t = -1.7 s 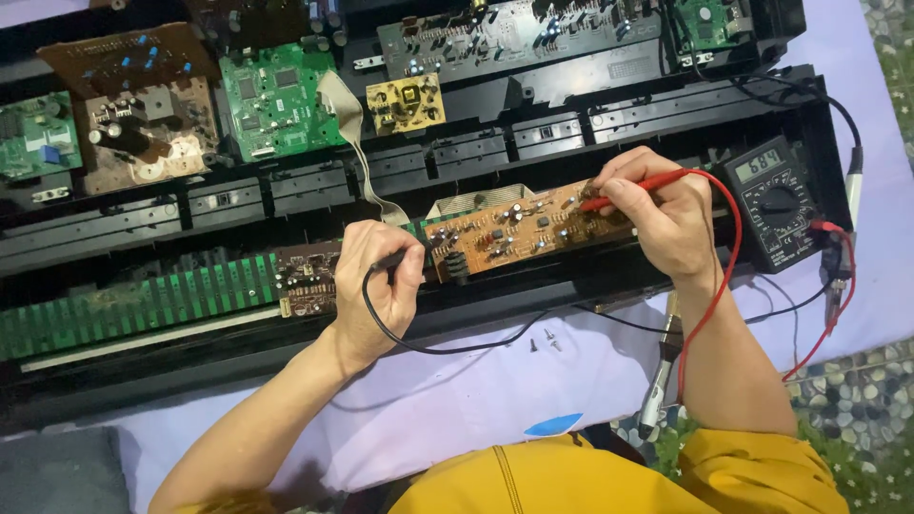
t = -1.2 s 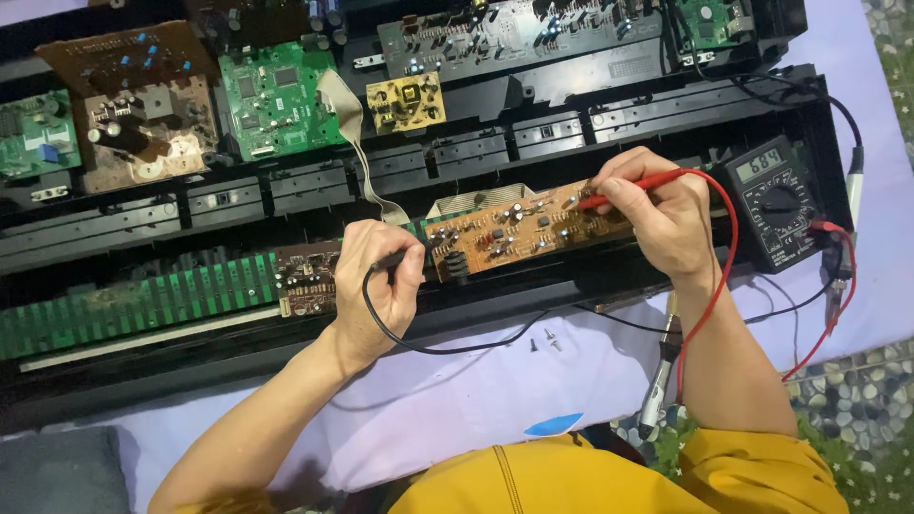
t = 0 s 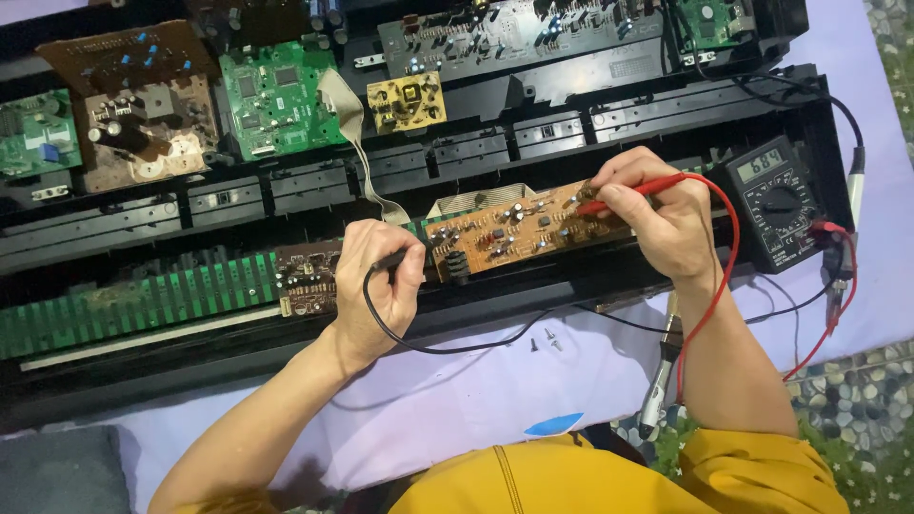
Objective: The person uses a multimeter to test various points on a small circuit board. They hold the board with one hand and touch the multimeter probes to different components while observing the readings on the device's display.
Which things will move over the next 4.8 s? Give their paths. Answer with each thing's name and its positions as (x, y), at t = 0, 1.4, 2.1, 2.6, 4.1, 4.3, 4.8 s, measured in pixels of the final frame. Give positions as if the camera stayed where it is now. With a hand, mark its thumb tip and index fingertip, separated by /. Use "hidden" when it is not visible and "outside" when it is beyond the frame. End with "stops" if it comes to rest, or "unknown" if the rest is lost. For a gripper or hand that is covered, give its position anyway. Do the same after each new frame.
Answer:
red multimeter probe: (628, 194) (648, 191) (670, 173) (670, 173) (670, 164) (677, 162) (683, 161)
right hand: (601, 183)/(599, 203) (610, 187)/(617, 209) (638, 161)/(631, 185) (639, 160)/(630, 183) (646, 146)/(636, 169) (652, 143)/(640, 166) (659, 142)/(648, 166)

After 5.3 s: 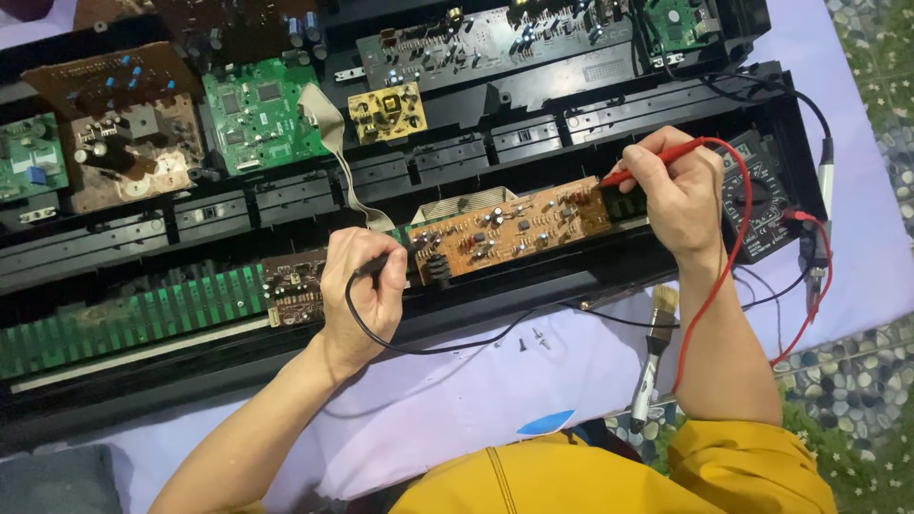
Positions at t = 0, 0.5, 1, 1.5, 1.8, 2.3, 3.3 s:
red multimeter probe: (651, 161) (647, 164) (651, 165) (645, 171) (636, 197) (607, 212) (889, 197)
black multimeter probe: (376, 264) (372, 267) (374, 266) (369, 272) (390, 292) (408, 286) (494, 319)
left hand: (399, 251)/(400, 257) (393, 254)/(395, 264) (394, 254)/(394, 264) (395, 260)/(397, 264) (426, 282)/(423, 279) (438, 278)/(434, 276) (521, 323)/(526, 307)
right hand: (626, 145)/(616, 169) (631, 151)/(625, 175) (634, 149)/(628, 173) (614, 160)/(605, 177) (608, 183)/(600, 203) (574, 204)/(576, 218) (854, 186)/(841, 182)

